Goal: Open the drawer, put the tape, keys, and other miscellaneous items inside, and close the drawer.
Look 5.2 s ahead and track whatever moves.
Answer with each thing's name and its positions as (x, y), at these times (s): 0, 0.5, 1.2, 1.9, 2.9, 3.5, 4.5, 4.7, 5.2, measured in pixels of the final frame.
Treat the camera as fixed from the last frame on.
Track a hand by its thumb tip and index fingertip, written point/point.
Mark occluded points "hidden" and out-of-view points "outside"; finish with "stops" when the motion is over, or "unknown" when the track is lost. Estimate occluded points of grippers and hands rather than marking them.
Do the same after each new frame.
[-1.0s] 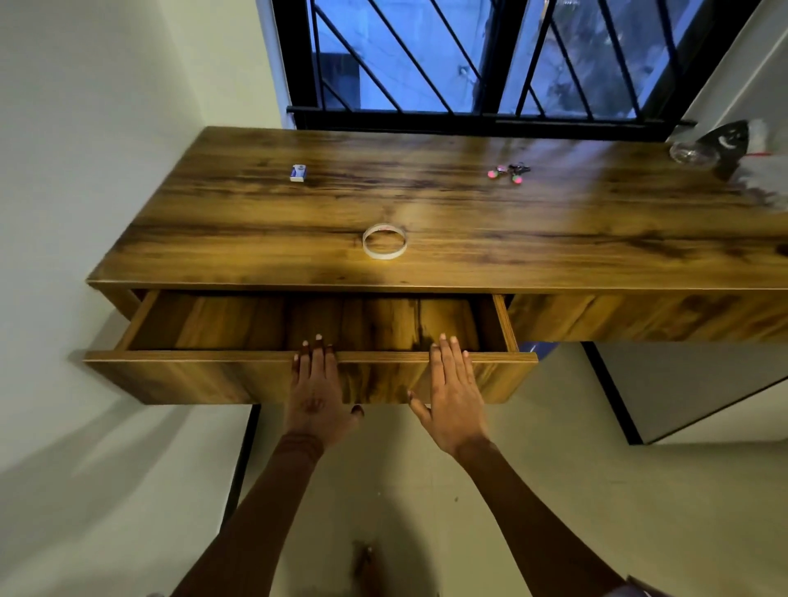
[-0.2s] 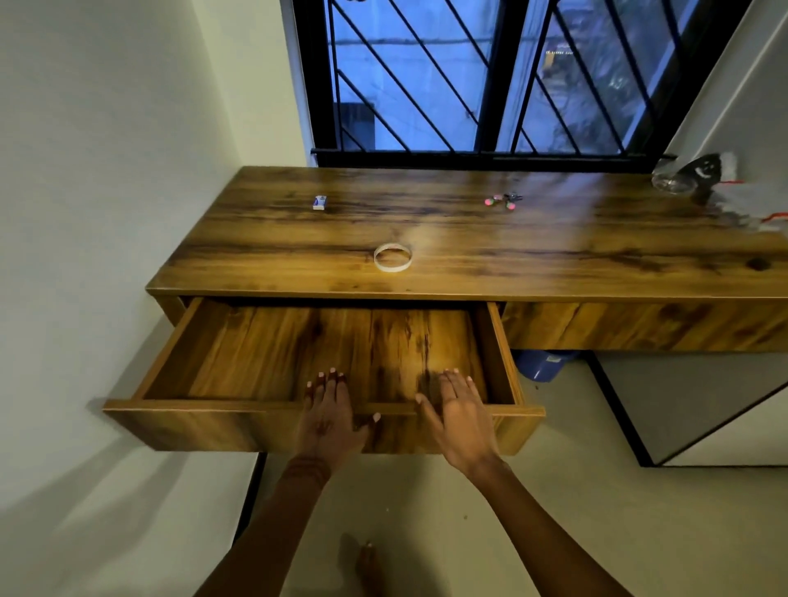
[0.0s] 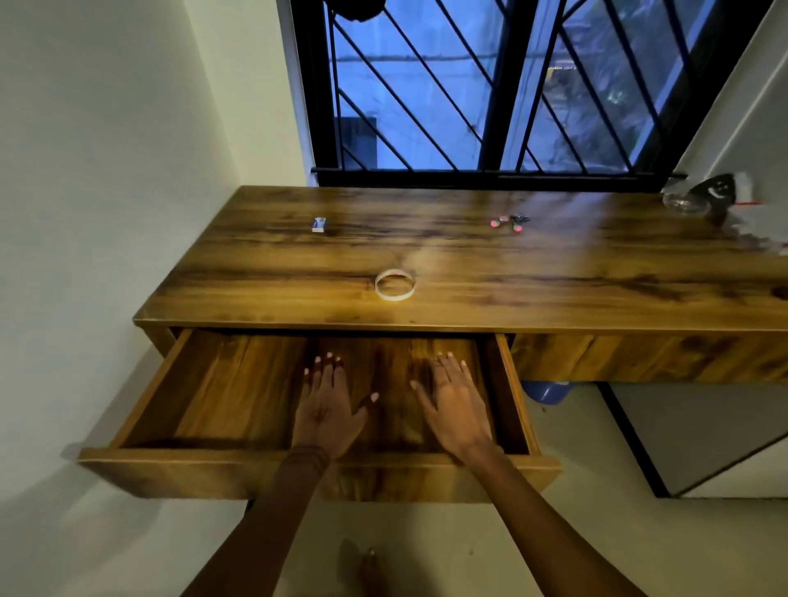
thin white tape roll: (395, 284) (395, 284) (399, 248) (439, 299) (445, 382) hidden hidden hidden hidden
small blue and white box: (319, 224) (319, 224) (322, 224) (381, 303) (411, 376) (399, 380) stops
small black square object: (779, 292) (779, 292) (779, 292) (779, 292) (779, 292) (779, 292) (656, 247) (632, 242) (611, 237)
left hand: (372, 388)/(335, 350) (343, 273)/(315, 252) (323, 227)/(319, 219) (387, 312)/(372, 295) (417, 375)/(408, 360) (523, 285)/(527, 269) (533, 233)/(523, 223) (526, 222)/(508, 212) (514, 219)/(510, 220)
right hand: (414, 377)/(433, 349) (385, 290)/(390, 279) (394, 254)/(395, 261) (431, 310)/(426, 307) (443, 386)/(441, 382) (625, 292)/(629, 287) (657, 263)/(644, 252) (628, 256)/(619, 248) (605, 251)/(597, 245)

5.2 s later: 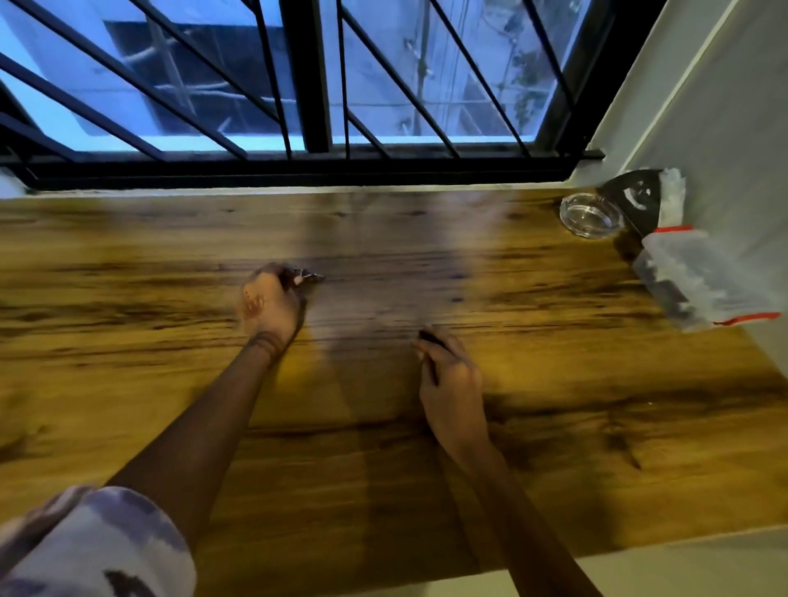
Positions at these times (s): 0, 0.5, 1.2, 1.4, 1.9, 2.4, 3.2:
keys with pink keychain: (297, 278) (124, 387) outside outside outside outside outside
small black square object: (430, 337) (231, 425) outside outside outside outside outside
left hand: (288, 279)/(289, 275) (75, 363)/(87, 363) outside outside outside outside outside
right hand: (423, 358)/(415, 341) (242, 439)/(234, 410) outside outside outside outside outside

